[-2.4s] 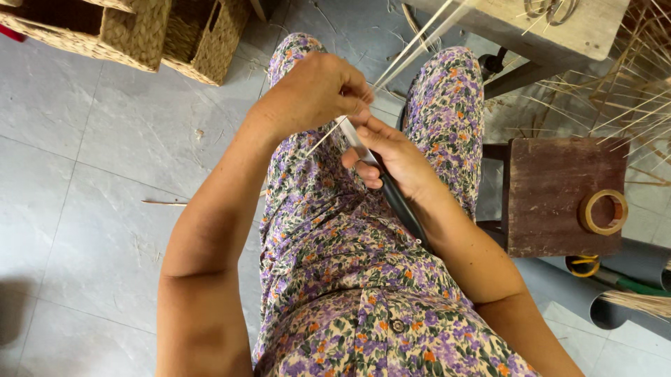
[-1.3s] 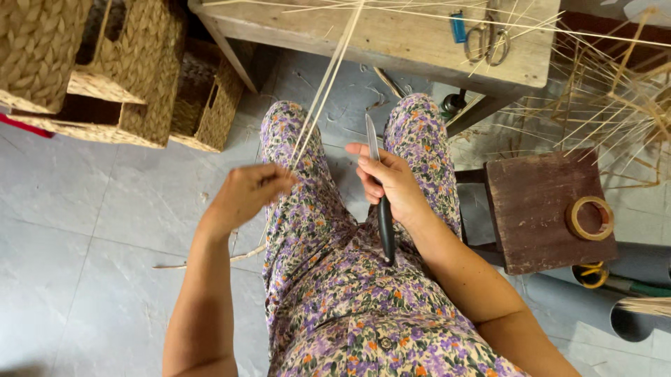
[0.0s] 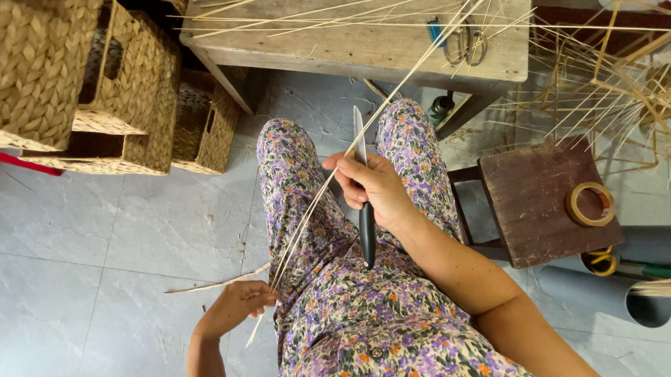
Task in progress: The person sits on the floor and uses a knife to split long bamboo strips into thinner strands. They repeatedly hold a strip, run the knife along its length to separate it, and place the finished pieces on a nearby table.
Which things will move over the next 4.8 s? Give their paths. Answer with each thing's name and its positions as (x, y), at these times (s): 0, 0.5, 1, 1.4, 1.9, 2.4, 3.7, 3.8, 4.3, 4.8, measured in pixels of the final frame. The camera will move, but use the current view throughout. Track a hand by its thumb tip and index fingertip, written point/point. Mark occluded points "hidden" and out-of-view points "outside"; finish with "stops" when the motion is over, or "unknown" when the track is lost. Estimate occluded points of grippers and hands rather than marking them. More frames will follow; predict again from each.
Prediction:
black-handled knife: (364, 191) (343, 208) (355, 217) (407, 146) (405, 145) (400, 149) (403, 148) (387, 157) (444, 124) (448, 125)
long thin bamboo strip: (351, 149) (327, 160) (337, 108) (366, 120) (378, 129) (382, 128) (376, 131) (368, 134) (365, 140) (360, 150)
left hand: (272, 293)/(276, 295) (300, 153)/(294, 127) (355, 78)/(364, 65) (356, 133)/(362, 121) (365, 143)/(365, 125) (377, 119)/(377, 111) (252, 169)/(233, 146) (297, 176)/(289, 154) (256, 226)/(266, 220) (241, 238)/(241, 220)
right hand: (343, 163)/(331, 168) (316, 188)/(310, 196) (324, 185)/(312, 183) (401, 117)/(383, 108) (390, 121)/(385, 122) (379, 131)/(383, 134) (383, 123)/(378, 124) (365, 136)/(362, 137) (429, 98)/(423, 99) (437, 98)/(428, 100)

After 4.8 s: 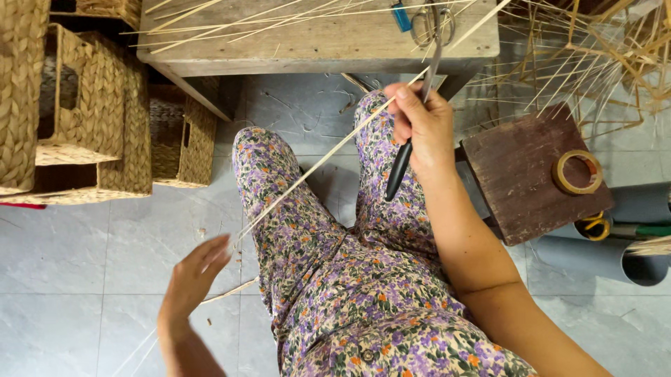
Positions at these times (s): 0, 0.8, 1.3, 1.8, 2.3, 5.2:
black-handled knife: (416, 117) (383, 143) (383, 166) (443, 98) (514, 103) outside
long thin bamboo strip: (330, 154) (311, 153) (329, 172) (345, 101) (498, 77) hidden
left hand: (226, 255)/(225, 237) (301, 163)/(309, 163) (322, 177)/(324, 177) (232, 168)/(222, 150) (331, 156)/(334, 136) (274, 19)/(273, 13)
right hand: (401, 91)/(393, 94) (360, 135)/(357, 138) (348, 167)/(348, 153) (410, 98)/(410, 94) (544, 35)/(533, 49) outside

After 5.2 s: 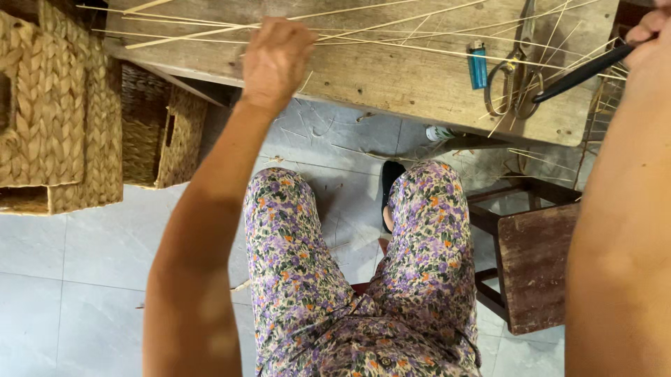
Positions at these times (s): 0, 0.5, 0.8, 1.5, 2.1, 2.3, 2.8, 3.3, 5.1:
black-handled knife: (619, 54) (581, 86) (542, 94) (433, 76) (447, 8) outside (495, 23) (498, 66) outside
long thin bamboo strip: hidden hidden hidden hidden hidden hidden (534, 14) (537, 68) hidden
left hand: (312, 42)/(312, 34) (341, 29)/(341, 29) (349, 49)/(353, 47) (350, 66)/(356, 43) (345, 64)/(340, 24) (345, 64)/(341, 27) (339, 34)/outside (336, 61)/(352, 15) (345, 55)/(339, 15)
right hand: outside (594, 33)/(575, 29) (533, 47)/(521, 40) (401, 51)/(408, 38) outside outside outside (436, 62)/(453, 51) outside

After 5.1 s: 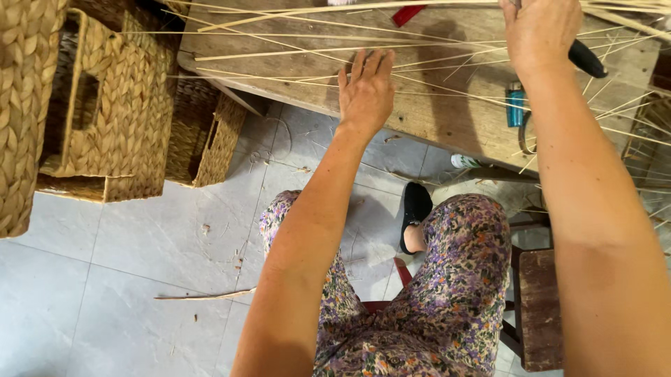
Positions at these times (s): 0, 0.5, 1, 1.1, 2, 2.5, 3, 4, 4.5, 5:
black-handled knife: (556, 34) (639, 80) (628, 188) (627, 202) outside outside outside (539, 336) outside (401, 366)
long thin bamboo strip: hidden (637, 55) (569, 153) (555, 169) outside outside (473, 347) (394, 317) outside outside
left hand: (391, 84)/(390, 50) (395, 66)/(388, 37) (383, 43)/(382, 21) (379, 37)/(379, 14) (347, 78)/(361, 67) (111, 232)/(121, 231) (201, 337)/(199, 296) unknown
right hand: (508, 5)/(525, 0) (592, 43)/(601, 37) (557, 148)/(578, 151) (559, 167)/(581, 173) outside outside (538, 363)/(540, 360) (503, 323)/(510, 328) outside/(407, 368) (371, 347)/(355, 332)

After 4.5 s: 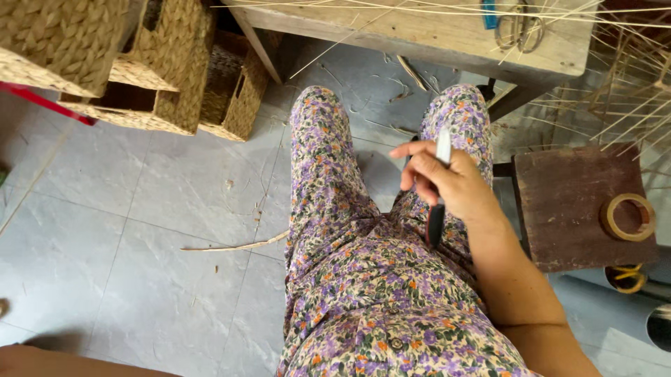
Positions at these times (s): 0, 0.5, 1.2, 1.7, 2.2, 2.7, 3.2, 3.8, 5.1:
black-handled knife: (439, 188) (401, 215) (412, 198) (436, 190) (422, 198) (422, 198) (418, 198) (412, 202) (391, 196)
long thin bamboo strip: (268, 161) (79, 261) (312, 251) (334, 231) (342, 221) (341, 222) (340, 212) (340, 195) (364, 138)
right hand: (418, 156)/(397, 154) (372, 193)/(359, 194) (399, 179)/(380, 137) (450, 180)/(427, 127) (437, 188)/(418, 139) (435, 187)/(416, 138) (431, 184)/(412, 139) (418, 181)/(396, 141) (377, 164)/(358, 146)

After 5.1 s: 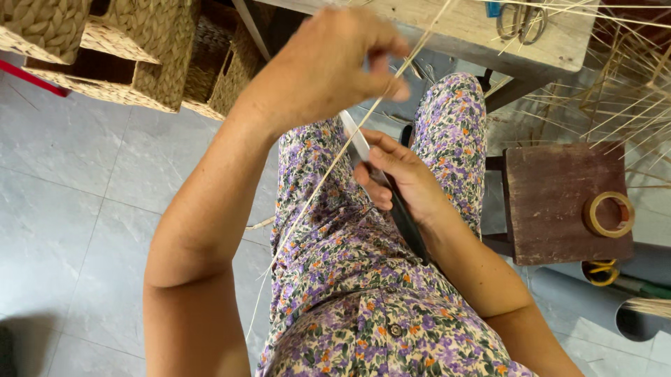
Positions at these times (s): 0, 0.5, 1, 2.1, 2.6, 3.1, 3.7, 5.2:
black-handled knife: (386, 186) (385, 190) (390, 180) (371, 190) (389, 202) (445, 168) (503, 140) (589, 201)
long thin bamboo strip: (362, 124) (378, 94) (390, 85) (340, 64) (320, 49) (299, 32) (356, 85) (301, 62)
left hand: (396, 87)/(391, 52) (390, 76)/(381, 74) (383, 80)/(379, 68) unknown
right hand: (373, 152)/(354, 133) (372, 150)/(352, 129) (377, 144)/(357, 123) (354, 159)/(332, 150) (368, 179)/(349, 157) (454, 150)/(428, 120) (526, 112)/(523, 81) (604, 164)/(609, 158)

